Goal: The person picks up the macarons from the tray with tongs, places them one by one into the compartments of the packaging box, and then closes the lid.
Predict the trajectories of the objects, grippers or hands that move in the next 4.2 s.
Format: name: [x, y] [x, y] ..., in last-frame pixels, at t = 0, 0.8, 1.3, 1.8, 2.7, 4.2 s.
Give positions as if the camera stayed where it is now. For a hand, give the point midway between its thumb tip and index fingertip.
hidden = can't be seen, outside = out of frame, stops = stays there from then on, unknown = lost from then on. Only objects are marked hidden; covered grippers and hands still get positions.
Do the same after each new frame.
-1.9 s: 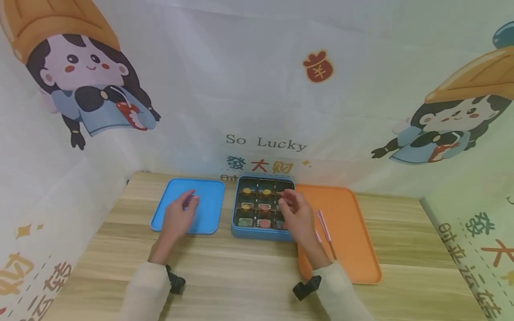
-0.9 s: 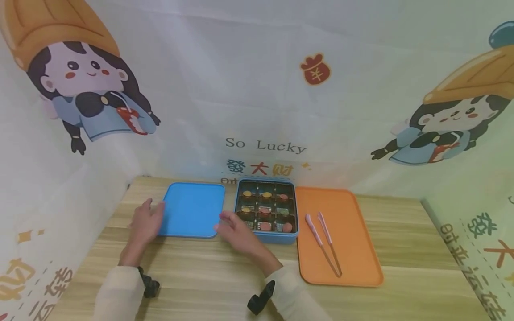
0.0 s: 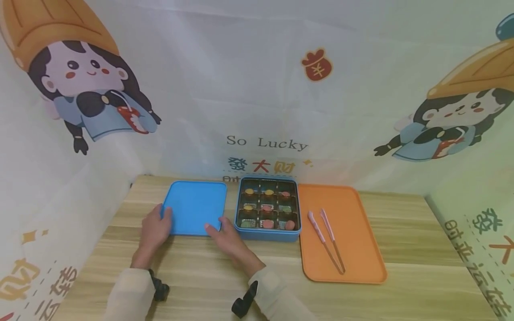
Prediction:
blue square box lid: [194, 208] [189, 215] [190, 210] [193, 208] [206, 202] [233, 202]
left hand: [165, 202] [157, 202] [158, 200] [160, 197] [174, 196] [201, 197]
right hand: [211, 215] [210, 218] [209, 219] [215, 213] [231, 203] [255, 204]

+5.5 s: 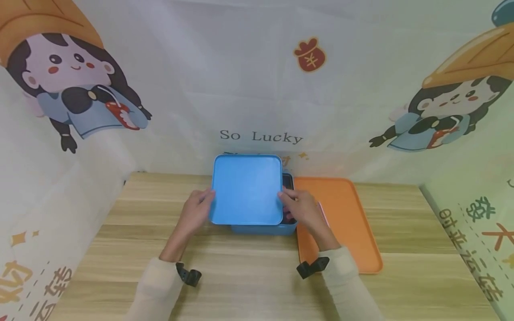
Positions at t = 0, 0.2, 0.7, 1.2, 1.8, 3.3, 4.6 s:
blue square box lid: [247, 189] [248, 184] [250, 177] [254, 183] [258, 188] [264, 195] [263, 197]
left hand: [210, 186] [211, 185] [209, 179] [209, 180] [218, 181] [229, 192] [229, 194]
right hand: [272, 189] [274, 186] [280, 179] [287, 180] [284, 185] [285, 194] [283, 194]

